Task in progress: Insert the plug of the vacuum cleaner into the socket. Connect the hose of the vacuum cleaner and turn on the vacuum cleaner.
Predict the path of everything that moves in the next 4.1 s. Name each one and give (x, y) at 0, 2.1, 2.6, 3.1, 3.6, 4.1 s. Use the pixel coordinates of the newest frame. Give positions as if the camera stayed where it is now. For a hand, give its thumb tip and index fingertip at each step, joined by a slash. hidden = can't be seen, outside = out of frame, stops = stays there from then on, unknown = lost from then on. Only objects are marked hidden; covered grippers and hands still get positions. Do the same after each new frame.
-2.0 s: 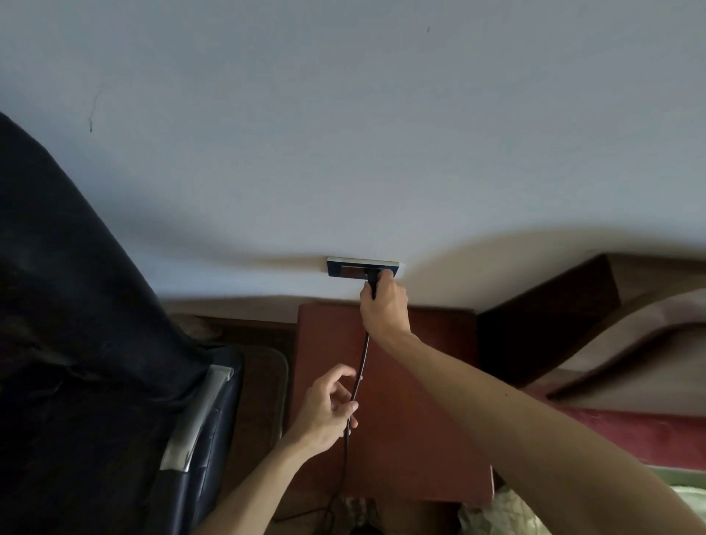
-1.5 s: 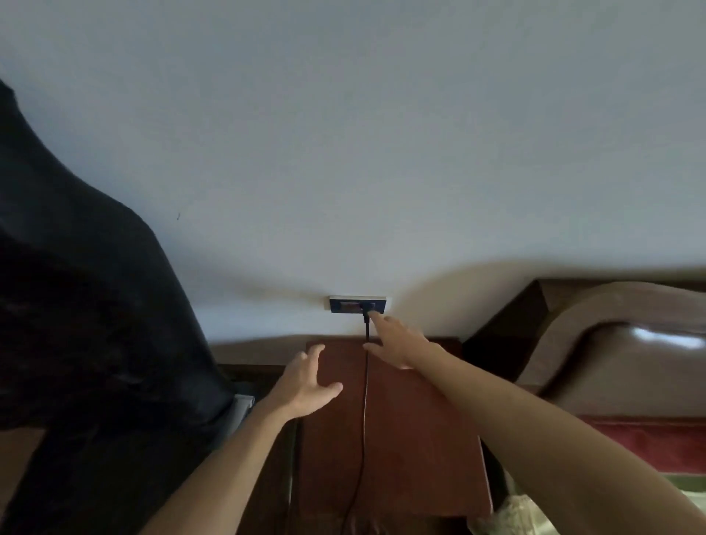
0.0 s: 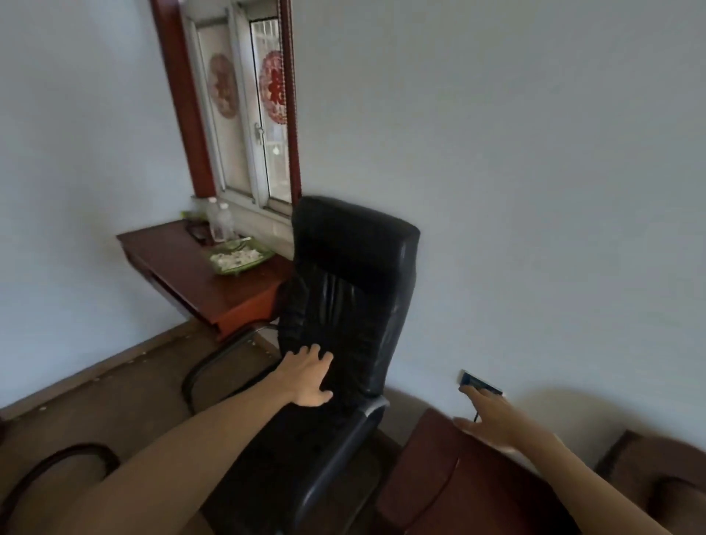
left hand: (332, 390)/(327, 352) outside outside outside outside outside

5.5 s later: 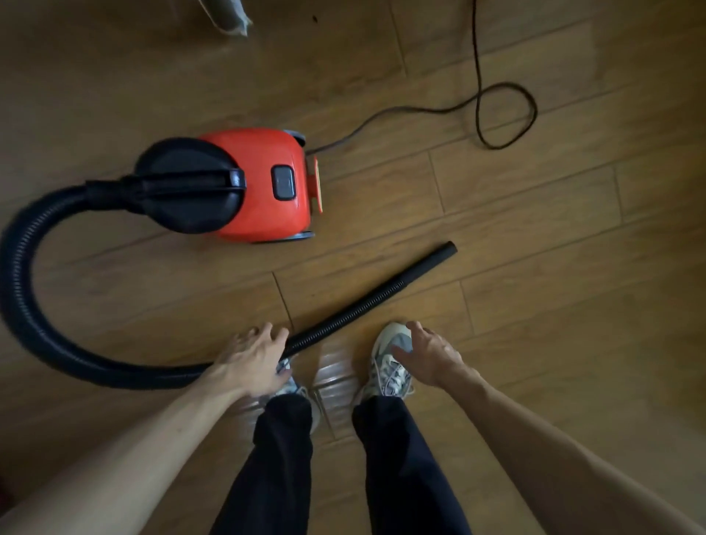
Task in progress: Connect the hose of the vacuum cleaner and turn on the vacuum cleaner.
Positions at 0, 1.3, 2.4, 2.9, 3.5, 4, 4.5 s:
black ribbed vacuum hose: (303, 340) (342, 324) outside outside outside outside outside
left hand: (294, 366)/(283, 334) (293, 369)/(313, 342) outside outside outside outside outside
right hand: (390, 347)/(408, 329) (367, 282)/(383, 281) outside outside outside outside outside

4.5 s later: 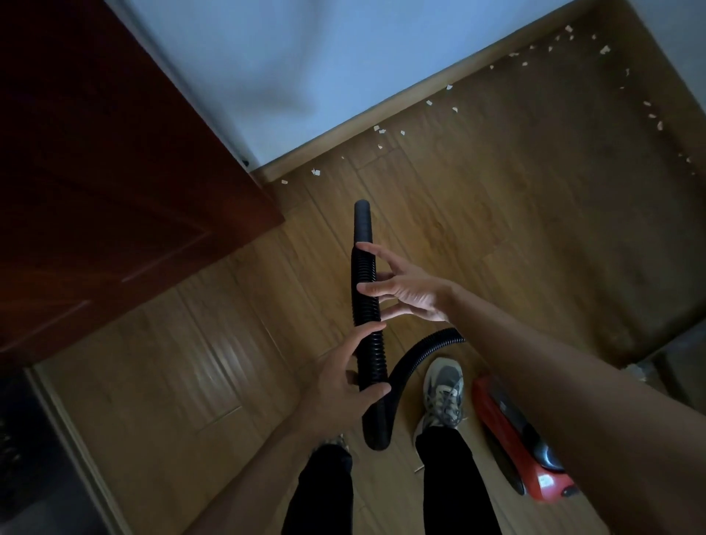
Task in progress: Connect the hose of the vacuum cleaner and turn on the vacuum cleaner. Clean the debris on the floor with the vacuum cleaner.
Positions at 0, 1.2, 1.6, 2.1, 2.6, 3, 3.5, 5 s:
black ribbed vacuum hose: (367, 309) (522, 344) (537, 353) (551, 361) (544, 361) (531, 332) (459, 291) (316, 255)
left hand: (387, 384)/(388, 325) (529, 376)/(535, 341) (531, 398)/(550, 367) (544, 409)/(559, 378) (538, 409)/(552, 379) (538, 384)/(543, 348) (472, 345)/(477, 303) (336, 268)/(320, 239)
right hand: (358, 293)/(355, 247) (586, 468)/(579, 485) (585, 469)/(568, 468) (592, 468)/(569, 463) (590, 466)/(572, 465) (568, 341)/(568, 318) (458, 292)/(449, 249) (306, 240)/(294, 221)

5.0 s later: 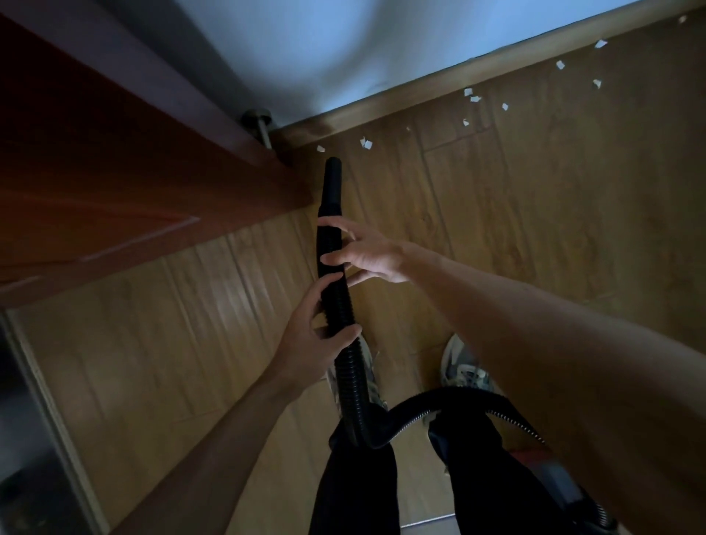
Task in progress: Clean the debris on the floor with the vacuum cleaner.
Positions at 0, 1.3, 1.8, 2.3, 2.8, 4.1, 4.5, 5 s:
black ribbed vacuum hose: (336, 292) (335, 277) (344, 271) (379, 273) (411, 258) (476, 211) (456, 202) (497, 208)
left hand: (361, 325)/(346, 275) (355, 340)/(339, 264) (361, 330)/(348, 256) (392, 331)/(388, 256) (429, 314)/(426, 238) (504, 254)/(497, 187) (480, 249)/(474, 181) (513, 258)/(529, 185)
right hand: (326, 264)/(317, 225) (326, 259)/(312, 222) (334, 252)/(322, 216) (374, 249)/(367, 216) (406, 231)/(403, 195) (467, 188)/(461, 154) (447, 179)/(445, 143) (493, 187)/(497, 152)

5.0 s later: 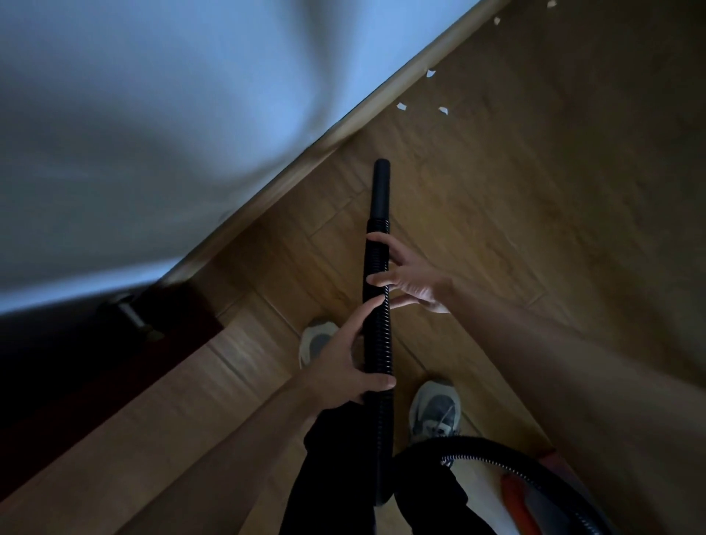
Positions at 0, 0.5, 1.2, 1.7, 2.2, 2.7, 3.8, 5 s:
black ribbed vacuum hose: (376, 314) (385, 273) (391, 237) (426, 236) (412, 215) (407, 204) (474, 140) (523, 118)
left hand: (399, 381)/(389, 295) (404, 335)/(398, 249) (408, 293)/(404, 210) (443, 285)/(449, 210) (426, 265)/(434, 183) (420, 256)/(424, 177) (491, 176)/(498, 107) (519, 155)/(550, 101)
right hand: (370, 283)/(365, 238) (378, 243)/(375, 198) (379, 204)/(379, 167) (421, 204)/(424, 167) (407, 182)/(408, 146) (399, 167)/(399, 133) (467, 107)/(469, 71) (524, 92)/(524, 58)

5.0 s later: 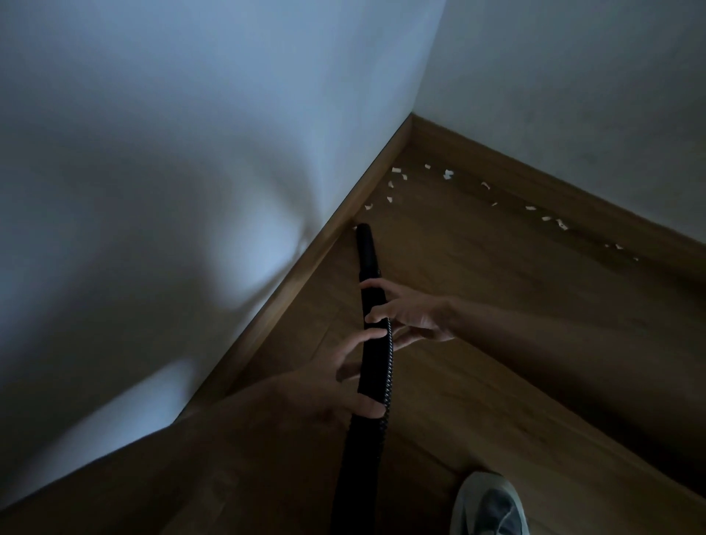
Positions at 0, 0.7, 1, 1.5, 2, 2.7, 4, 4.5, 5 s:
black ribbed vacuum hose: (376, 353) (373, 321) (368, 315) (394, 304) (395, 294) (393, 279) (401, 268) (419, 275) (431, 259)
left hand: (381, 417)/(391, 335) (383, 377)/(385, 302) (380, 371)/(382, 297) (398, 356)/(405, 290) (405, 337)/(404, 277) (409, 323)/(406, 261) (420, 300)/(409, 247) (434, 305)/(430, 256) (447, 284)/(444, 237)
right hand: (368, 322)/(358, 288) (363, 294)/(354, 264) (355, 289)/(346, 259) (382, 280)/(373, 254) (382, 271)/(374, 244) (381, 254)/(377, 227) (387, 237)/(385, 212) (409, 243)/(407, 220) (418, 225)/(418, 205)

